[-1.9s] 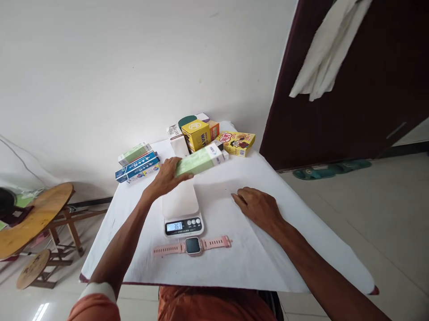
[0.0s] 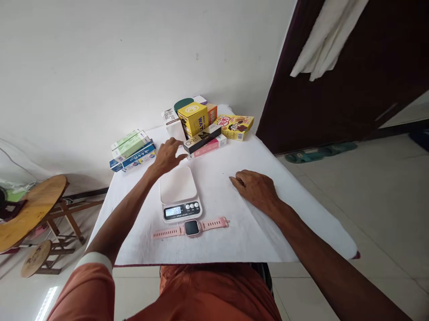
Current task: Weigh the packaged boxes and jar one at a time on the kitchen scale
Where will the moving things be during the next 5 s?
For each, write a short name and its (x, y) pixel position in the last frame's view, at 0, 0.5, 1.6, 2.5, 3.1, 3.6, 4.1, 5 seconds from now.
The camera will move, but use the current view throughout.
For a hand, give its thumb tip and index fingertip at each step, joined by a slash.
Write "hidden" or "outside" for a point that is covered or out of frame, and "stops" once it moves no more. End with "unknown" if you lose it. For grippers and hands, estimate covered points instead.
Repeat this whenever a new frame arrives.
black and white long box: (203, 139) (205, 135) (179, 185) (129, 138) (126, 141) stops
pink and white long box: (207, 146) (207, 146) (207, 146) (207, 146) (207, 146) (205, 137) (184, 184) (140, 168)
left hand: (183, 154)/(182, 144) (196, 143)/(193, 138) (178, 198)/(170, 173) (125, 144)/(124, 140) (200, 152)/(197, 140) (195, 150)/(192, 141) (175, 195)/(174, 180) (138, 174)/(137, 168)
right hand: (232, 177)/(239, 187) (233, 177)/(238, 187) (232, 179)/(241, 188) (230, 182)/(244, 188) (209, 175)/(213, 181) (210, 174)/(215, 181) (210, 173)/(220, 180) (207, 174)/(221, 181)

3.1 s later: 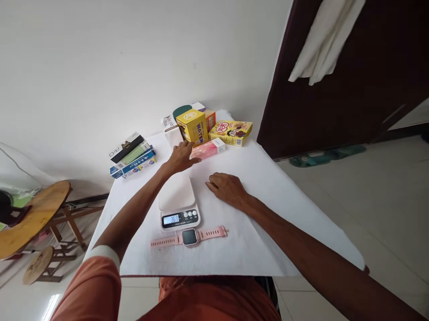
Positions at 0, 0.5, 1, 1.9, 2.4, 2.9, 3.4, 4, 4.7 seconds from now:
pink and white long box: (206, 150) (203, 144) (182, 191) (139, 174) stops
white Super Meal box: (172, 130) (172, 130) (172, 130) (172, 130) (172, 130) (174, 135) (168, 135) (147, 140) (163, 178)
left hand: (199, 159)/(196, 147) (193, 156)/(190, 147) (173, 203)/(172, 188) (138, 181)/(137, 174) (157, 166)/(153, 156) (183, 133)/(166, 125) (172, 135)/(159, 130) (142, 147)/(126, 140) (170, 195)/(135, 175)

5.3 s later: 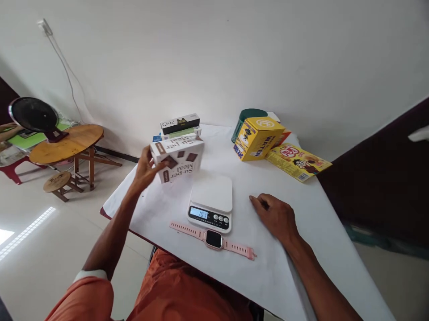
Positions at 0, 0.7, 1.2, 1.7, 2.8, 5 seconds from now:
white Super Meal box: (178, 158) (168, 155) (166, 155) hidden (172, 153) (172, 153)
flat yellow snack box: (298, 161) (298, 161) (294, 161) (319, 181) (219, 182) (177, 133)
left hand: (169, 163)/(159, 147) (168, 165)/(165, 157) (165, 162)/(160, 157) unknown
right hand: (251, 198)/(261, 209) (258, 194)/(266, 202) (278, 169)/(310, 158) (303, 191)/(337, 180) (232, 195)/(251, 166) (243, 137)/(269, 127)

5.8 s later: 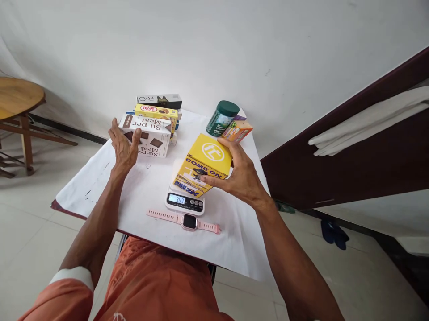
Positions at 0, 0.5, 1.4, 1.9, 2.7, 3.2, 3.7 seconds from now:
large yellow WATER box: (202, 166) (199, 167) (130, 152) (130, 151) (131, 151) (134, 151) (140, 149)
small orange box: (237, 133) (237, 133) (237, 133) (237, 133) (238, 130) (228, 152) (195, 167)
left hand: (140, 129)/(118, 116) (168, 144)/(135, 110) (144, 165)/(119, 132) unknown
right hand: (198, 179)/(211, 139) (239, 161)/(229, 164) (227, 168)/(224, 175) (224, 167)/(224, 171) (230, 131)/(250, 124) (224, 158)/(240, 142) (190, 177)/(204, 153)

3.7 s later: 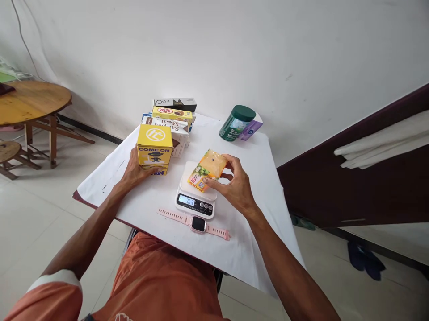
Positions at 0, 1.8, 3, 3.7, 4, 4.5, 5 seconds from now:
small orange box: (208, 170) (210, 125) (200, 128) stops
dark green jar: (237, 123) (237, 123) (234, 121) (237, 130) (223, 159) (220, 164) (218, 163)
left hand: (161, 168)/(147, 146) (184, 190)/(184, 176) (184, 190)/(186, 175) (188, 192)/(189, 175) (190, 196)/(190, 175) (191, 199)/(189, 175) (194, 205)/(190, 175)
right hand: (202, 179)/(218, 157) (206, 128)/(217, 119) (226, 115)/(242, 108) (233, 129)/(251, 110) (215, 162)/(229, 133) (233, 165)/(247, 127) (213, 170)/(232, 135)

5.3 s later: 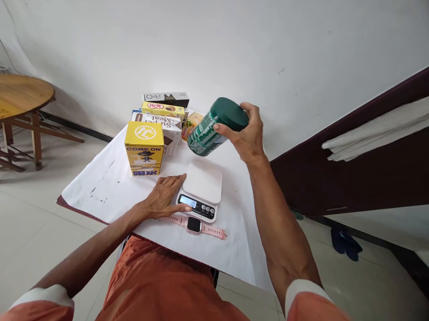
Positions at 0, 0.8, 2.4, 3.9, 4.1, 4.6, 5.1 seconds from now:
dark green jar: (217, 127) (201, 134) (195, 132) stops
purple and white package: (245, 118) (245, 118) (247, 127) (226, 173) (226, 173) (215, 173) (180, 158)
left hand: (192, 209)/(189, 175) (192, 207)/(191, 176) (191, 209)/(191, 174) (196, 220)/(196, 226) (185, 199)/(193, 185) (176, 196)/(177, 192) (174, 199)/(177, 194)
right hand: (213, 127)/(235, 102) (192, 134)/(214, 112) (250, 131)/(260, 126) (188, 213)/(187, 208) (222, 194)/(233, 183) (212, 173)/(224, 153) (180, 147)/(196, 134)

